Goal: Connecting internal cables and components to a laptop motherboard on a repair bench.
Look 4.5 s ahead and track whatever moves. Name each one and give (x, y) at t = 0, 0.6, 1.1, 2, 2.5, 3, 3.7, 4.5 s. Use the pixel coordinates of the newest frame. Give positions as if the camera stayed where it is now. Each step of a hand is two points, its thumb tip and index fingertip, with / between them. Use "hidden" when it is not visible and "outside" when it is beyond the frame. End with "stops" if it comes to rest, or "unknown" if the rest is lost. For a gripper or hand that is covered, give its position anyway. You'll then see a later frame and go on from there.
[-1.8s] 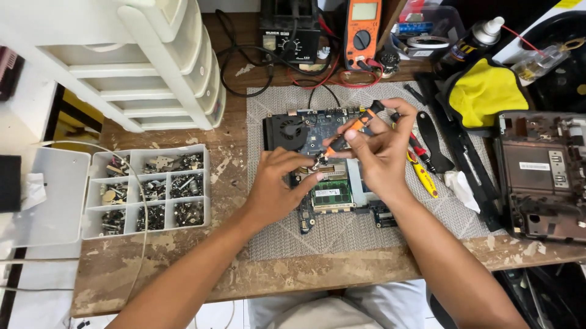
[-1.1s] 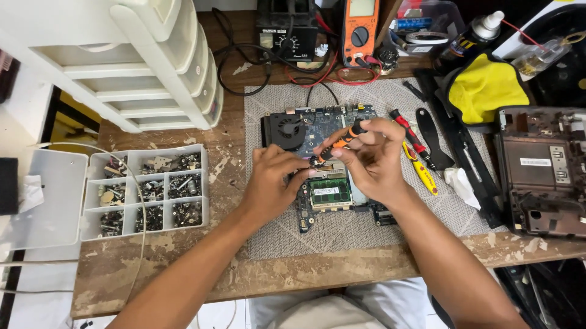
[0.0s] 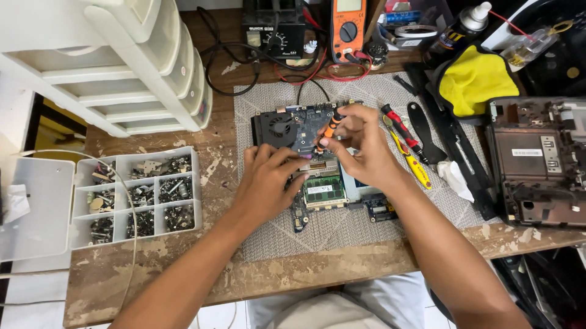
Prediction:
orange and black precision screwdriver: (329, 132) (329, 135) (326, 140) (323, 142) (327, 140) (320, 141) stops
right hand: (323, 140)/(338, 110) (325, 143)/(340, 116) (321, 152)/(335, 129) (317, 157)/(325, 124) (318, 149)/(336, 124) (314, 153)/(323, 122) (316, 152)/(325, 123) (314, 152)/(327, 128)

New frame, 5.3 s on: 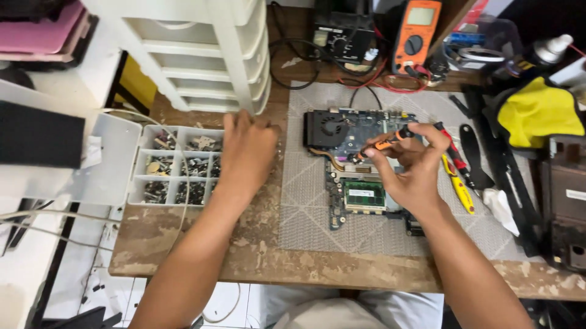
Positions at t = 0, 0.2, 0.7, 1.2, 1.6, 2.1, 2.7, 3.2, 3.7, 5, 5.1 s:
orange and black precision screwdriver: (382, 145) (381, 146) (415, 132) (413, 137) (402, 140) (409, 136) (389, 141) (364, 156) (362, 160) (355, 164) (352, 165)
left hand: (267, 146)/(275, 143) (266, 151)/(275, 150) (329, 149)/(334, 148) (347, 159)/(346, 156) (346, 158)/(346, 154) (347, 157)/(347, 153) (331, 158)/(338, 150) (328, 182)/(338, 173) (329, 183)/(337, 176) stops
right hand: (371, 152)/(409, 126) (368, 153)/(407, 126) (399, 139)/(460, 113) (395, 143)/(457, 119) (384, 146)/(442, 120) (392, 143)/(449, 115) (376, 150)/(423, 114) (356, 166)/(381, 140) (355, 169)/(373, 148) (351, 177)/(366, 151) (350, 177)/(365, 155)

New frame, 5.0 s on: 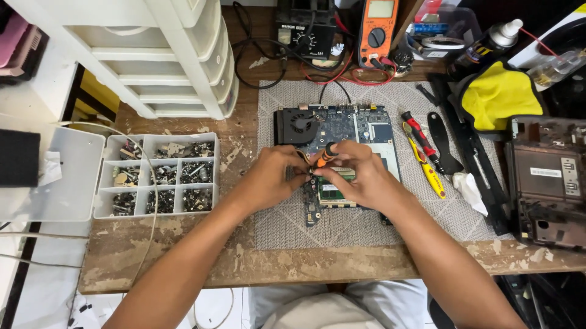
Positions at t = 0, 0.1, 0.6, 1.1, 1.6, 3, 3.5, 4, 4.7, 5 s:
left hand: (304, 180)/(311, 176) (304, 180)/(311, 175) (303, 178)/(310, 173) (302, 181)/(308, 177) (302, 179)/(308, 176) (301, 181)/(305, 174) (301, 180)/(305, 173) (291, 170)/(297, 164) (232, 143)/(239, 142) (233, 148)/(236, 147)
right hand: (321, 172)/(331, 146) (321, 173)/(330, 150) (316, 171)/(333, 151) (324, 172)/(332, 148) (318, 173)/(331, 148) (316, 171)/(329, 148) (319, 171)/(329, 148) (315, 172)/(328, 146) (314, 177)/(331, 154) (313, 178)/(325, 157)

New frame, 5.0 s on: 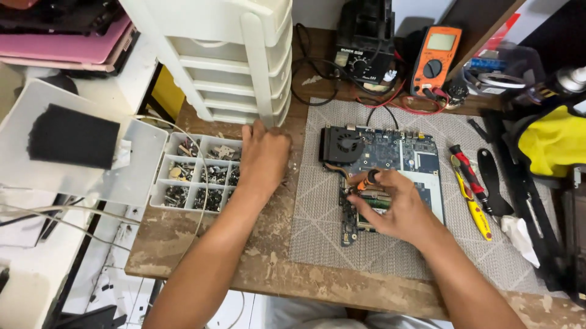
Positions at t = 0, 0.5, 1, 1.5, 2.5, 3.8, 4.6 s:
orange and black precision screwdriver: (363, 184) (366, 182) (362, 184) (413, 162) (410, 157) (378, 156) (366, 160)
left hand: (279, 157)/(282, 157) (287, 150)/(291, 146) (348, 162)/(353, 160) (362, 174)/(360, 167) (356, 182)/(356, 149) (343, 188)/(346, 176) (339, 184)/(343, 179)
right hand: (355, 198)/(371, 179) (358, 194)/(380, 176) (358, 192)/(374, 175) (391, 168)/(452, 147) (387, 170)/(445, 142) (370, 167)/(399, 141) (358, 169)/(382, 149)

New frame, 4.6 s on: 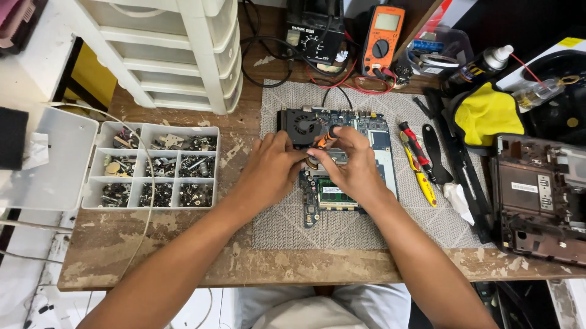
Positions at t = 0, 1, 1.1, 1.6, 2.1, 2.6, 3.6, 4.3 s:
orange and black precision screwdriver: (324, 141) (325, 137) (325, 138) (324, 138) (334, 130) (351, 130) (368, 130) (364, 131)
left hand: (299, 167)/(303, 162) (302, 165)/(308, 157) (303, 166)/(309, 157) (301, 165)/(309, 160) (301, 166)/(306, 158) (312, 160)/(311, 154) (315, 157)/(320, 151) (313, 158)/(319, 151)
right hand: (317, 150)/(338, 129) (314, 148)/(334, 123) (313, 149)/(331, 122) (312, 149)/(330, 122) (318, 141)/(351, 116) (335, 143)/(379, 118) (345, 141)/(403, 122) (339, 141)/(394, 125)

